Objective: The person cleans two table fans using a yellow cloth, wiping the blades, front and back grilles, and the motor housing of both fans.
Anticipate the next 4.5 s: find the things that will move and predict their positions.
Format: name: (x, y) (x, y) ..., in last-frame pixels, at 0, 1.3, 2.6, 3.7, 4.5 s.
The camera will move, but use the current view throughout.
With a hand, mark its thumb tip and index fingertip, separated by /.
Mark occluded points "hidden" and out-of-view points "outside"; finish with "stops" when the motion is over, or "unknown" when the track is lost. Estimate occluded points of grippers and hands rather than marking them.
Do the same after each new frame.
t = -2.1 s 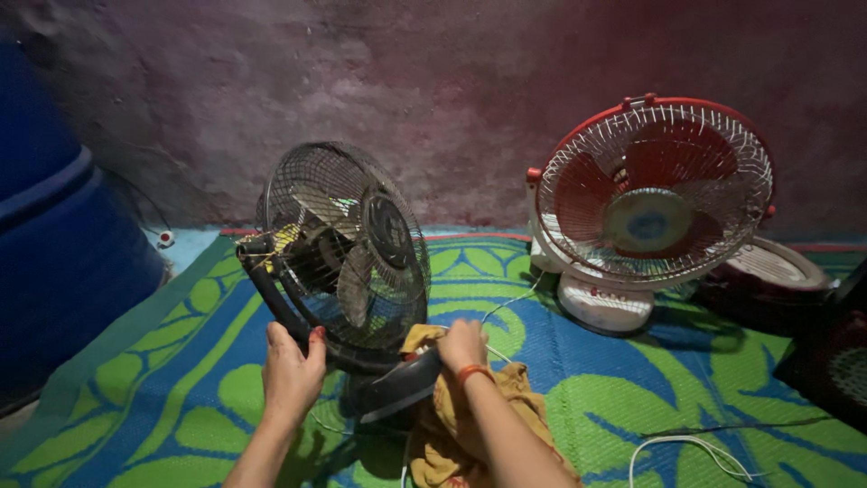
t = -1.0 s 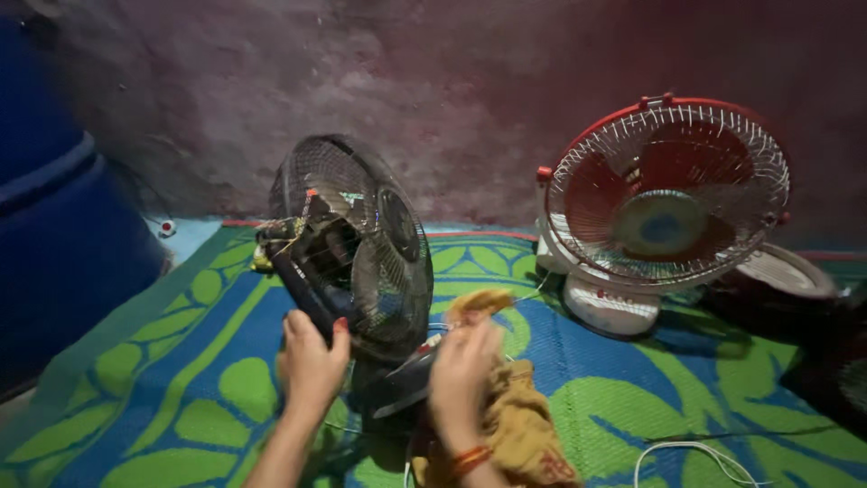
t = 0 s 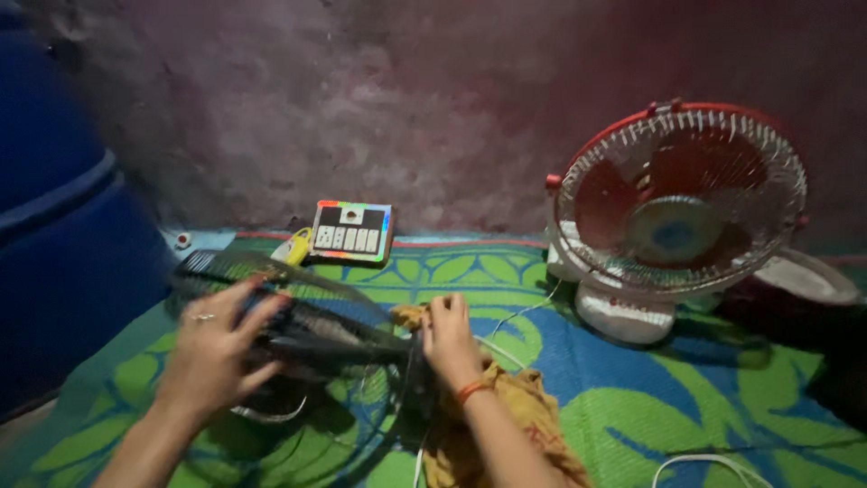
black table fan: (298, 346) (280, 320) (290, 328) (282, 299) (276, 305)
left hand: (282, 364)/(280, 300) (332, 253)/(333, 227) (374, 275)/(334, 212) (415, 300)/(407, 280) (424, 325)/(408, 297)
right hand: (427, 314)/(437, 302) (431, 379)/(443, 343) (410, 407)/(440, 374) (420, 384)/(436, 340) (424, 402)/(428, 363)

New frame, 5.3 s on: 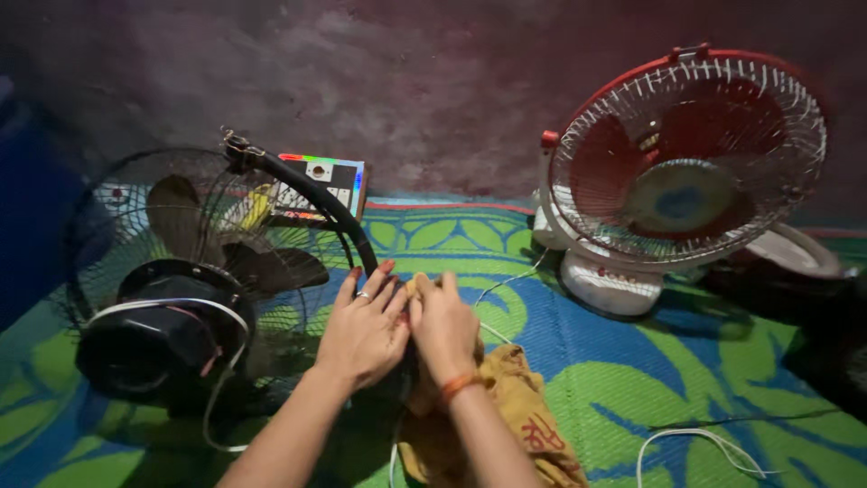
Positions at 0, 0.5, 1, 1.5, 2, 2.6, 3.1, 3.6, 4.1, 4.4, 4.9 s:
black table fan: (217, 285) (234, 282) (231, 285) (239, 290) (239, 289) (223, 291) (201, 327) (201, 338) (196, 337) (224, 330) (220, 332)
yellow cloth with red print: (504, 413) (517, 414) (503, 403) (502, 411) (498, 410) (496, 405) (453, 406) (472, 357) (472, 355) (488, 364) (480, 360)
left hand: (403, 324)/(400, 288) (415, 307)/(402, 276) (376, 377)/(361, 357) (355, 378)/(349, 368) (269, 254)/(179, 214) (235, 248)/(173, 158) (224, 226)/(165, 188) (236, 248)/(164, 203) (353, 218)/(341, 176) (403, 267)/(393, 265) (397, 263)/(395, 259)
right hand: (415, 294)/(418, 275) (411, 363)/(416, 338) (420, 312)/(422, 299) (424, 314)/(424, 302) (420, 308)/(419, 297) (417, 309)/(416, 301) (427, 272)/(424, 269) (403, 254)/(415, 231) (381, 325)/(382, 297) (387, 339)/(384, 314) (398, 307)/(402, 295)

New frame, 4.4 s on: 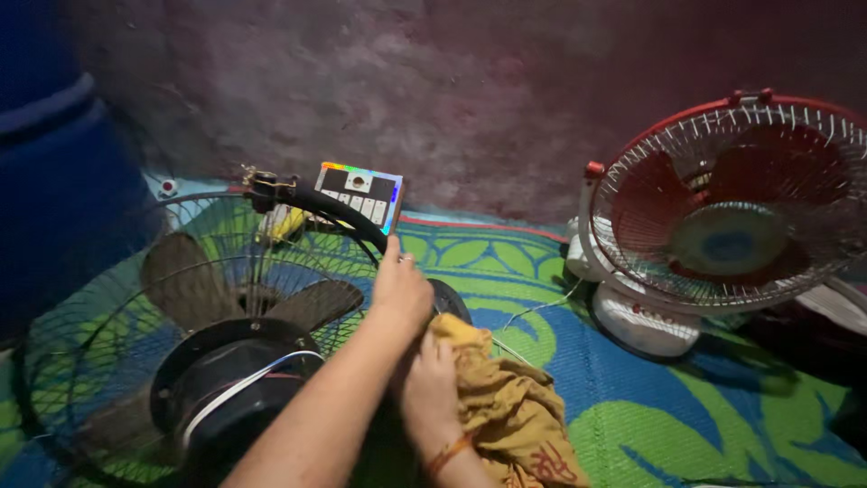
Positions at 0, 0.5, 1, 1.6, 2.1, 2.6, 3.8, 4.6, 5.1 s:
black table fan: (237, 346) (232, 345) (225, 346) (218, 333) (224, 351) (220, 349) (224, 342) (223, 351) (216, 367)
yellow cloth with red print: (504, 404) (497, 399) (496, 411) (492, 410) (502, 425) (501, 428) (504, 430) (495, 416) (474, 435)
left hand: (423, 294)/(412, 290) (415, 288)/(414, 283) (407, 295)/(398, 298) (369, 291)/(368, 276) (397, 272)/(389, 278) (398, 278)/(386, 269) (387, 286)/(383, 286) (410, 280)/(408, 268) (414, 286)/(416, 269)
right hand: (401, 367)/(399, 341) (415, 335)/(419, 323) (389, 372)/(393, 354) (382, 325)/(388, 324) (416, 328)/(418, 328) (405, 338)/(410, 333) (408, 333)/(412, 331) (410, 343)/(413, 341) (438, 339)/(437, 311)

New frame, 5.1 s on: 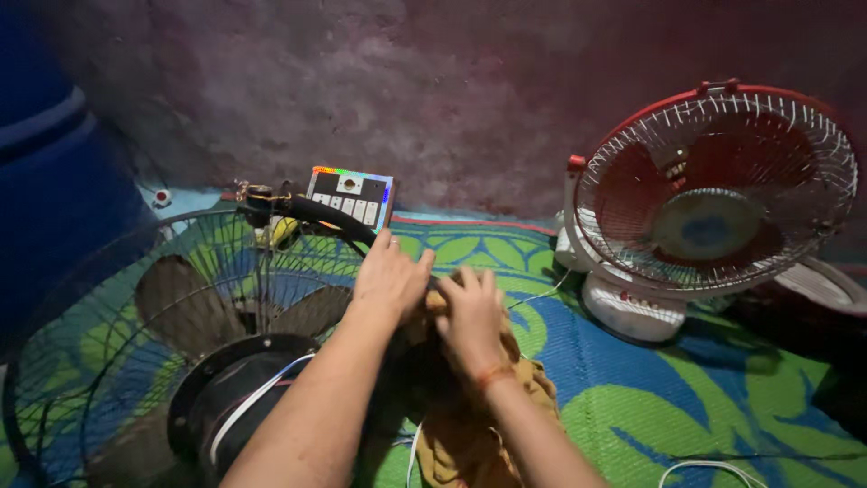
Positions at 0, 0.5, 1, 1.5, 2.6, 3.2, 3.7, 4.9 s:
black table fan: (237, 352) (249, 342) (263, 304) (275, 307) (303, 305) (312, 315) (308, 336) (304, 353)
yellow cloth with red print: (481, 407) (487, 405) (508, 412) (453, 438) (426, 438) (438, 448) (445, 463) (436, 461)
left hand: (418, 271)/(420, 255) (406, 255)/(403, 252) (420, 315)/(425, 270) (396, 433)/(398, 422) (401, 376)/(398, 386) (417, 371)/(404, 368) (414, 394)/(402, 406) (412, 402)/(406, 396)
right hand: (443, 319)/(441, 293) (443, 314)/(441, 292) (442, 365)/(445, 317) (451, 360)/(450, 321) (443, 359)/(450, 322) (446, 347)/(457, 327) (446, 356)/(456, 343) (447, 374)/(457, 354)

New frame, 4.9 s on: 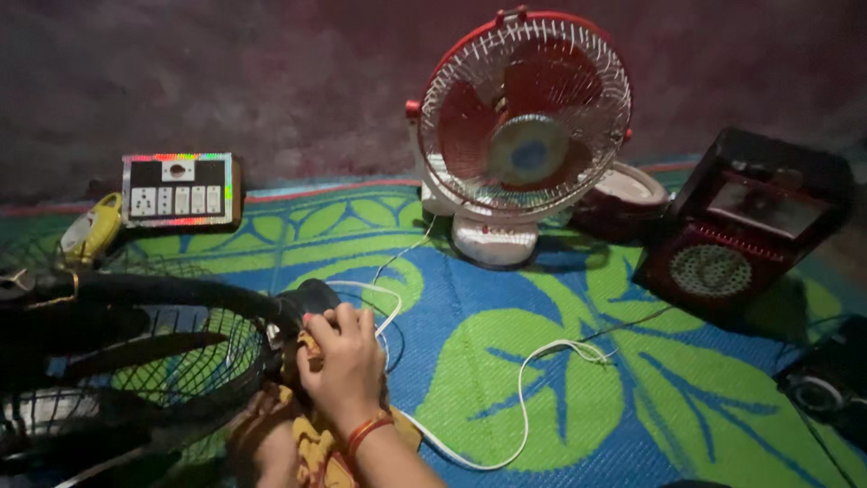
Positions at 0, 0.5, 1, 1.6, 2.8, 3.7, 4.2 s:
black table fan: (129, 373) (128, 395) (234, 399) (214, 422) (242, 422) (252, 427) (252, 435)
yellow cloth with red print: (318, 436) (329, 415) (377, 373) (359, 395) (213, 359) (225, 382) (242, 386)
left hand: (292, 387)/(286, 383) (297, 383)/(291, 378) (327, 396)/(322, 383) (356, 413)/(353, 393) (234, 323)/(228, 322) (238, 314)/(237, 299) (251, 338)/(241, 311)
right hand: (303, 349)/(309, 326) (313, 356)/(313, 324) (323, 312)/(310, 294) (356, 349)/(359, 321) (249, 313)/(244, 296) (249, 316)/(260, 294) (254, 328)/(245, 318)

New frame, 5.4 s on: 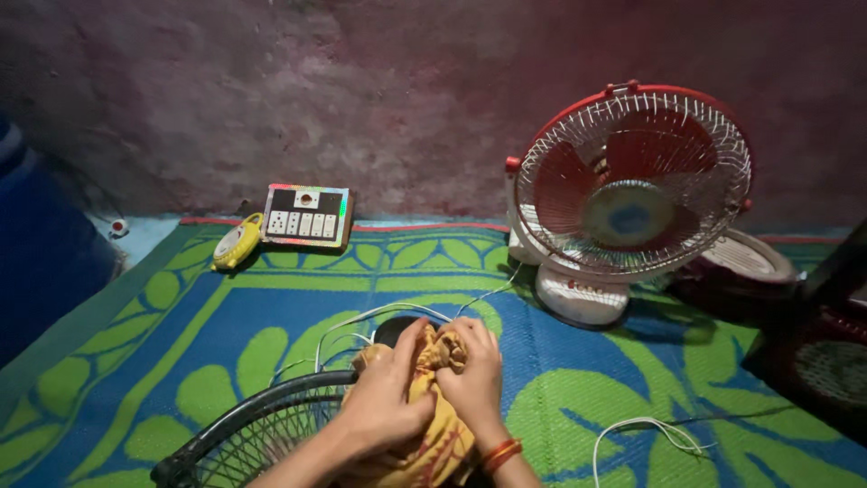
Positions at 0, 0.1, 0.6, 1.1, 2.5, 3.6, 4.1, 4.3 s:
black table fan: (305, 434) (292, 437) (292, 441) (241, 363) (289, 296) (311, 297) stops
yellow cloth with red print: (427, 413) (419, 408) (382, 412) (361, 366) (413, 430) (507, 312) (477, 365) (424, 405)
left hand: (431, 392)/(423, 320) (409, 421)/(397, 338) (178, 472)/(154, 463) (203, 280)/(159, 282) (482, 267)/(477, 253) (432, 319)/(429, 277) (342, 417)/(336, 393) (355, 439)/(347, 420)
right hand: (443, 361)/(444, 333) (423, 361)/(432, 334) (398, 374)/(416, 334) (398, 343)/(433, 323) (430, 422)/(424, 415) (453, 342)/(473, 295) (340, 341)/(362, 279) (351, 359)/(371, 302)

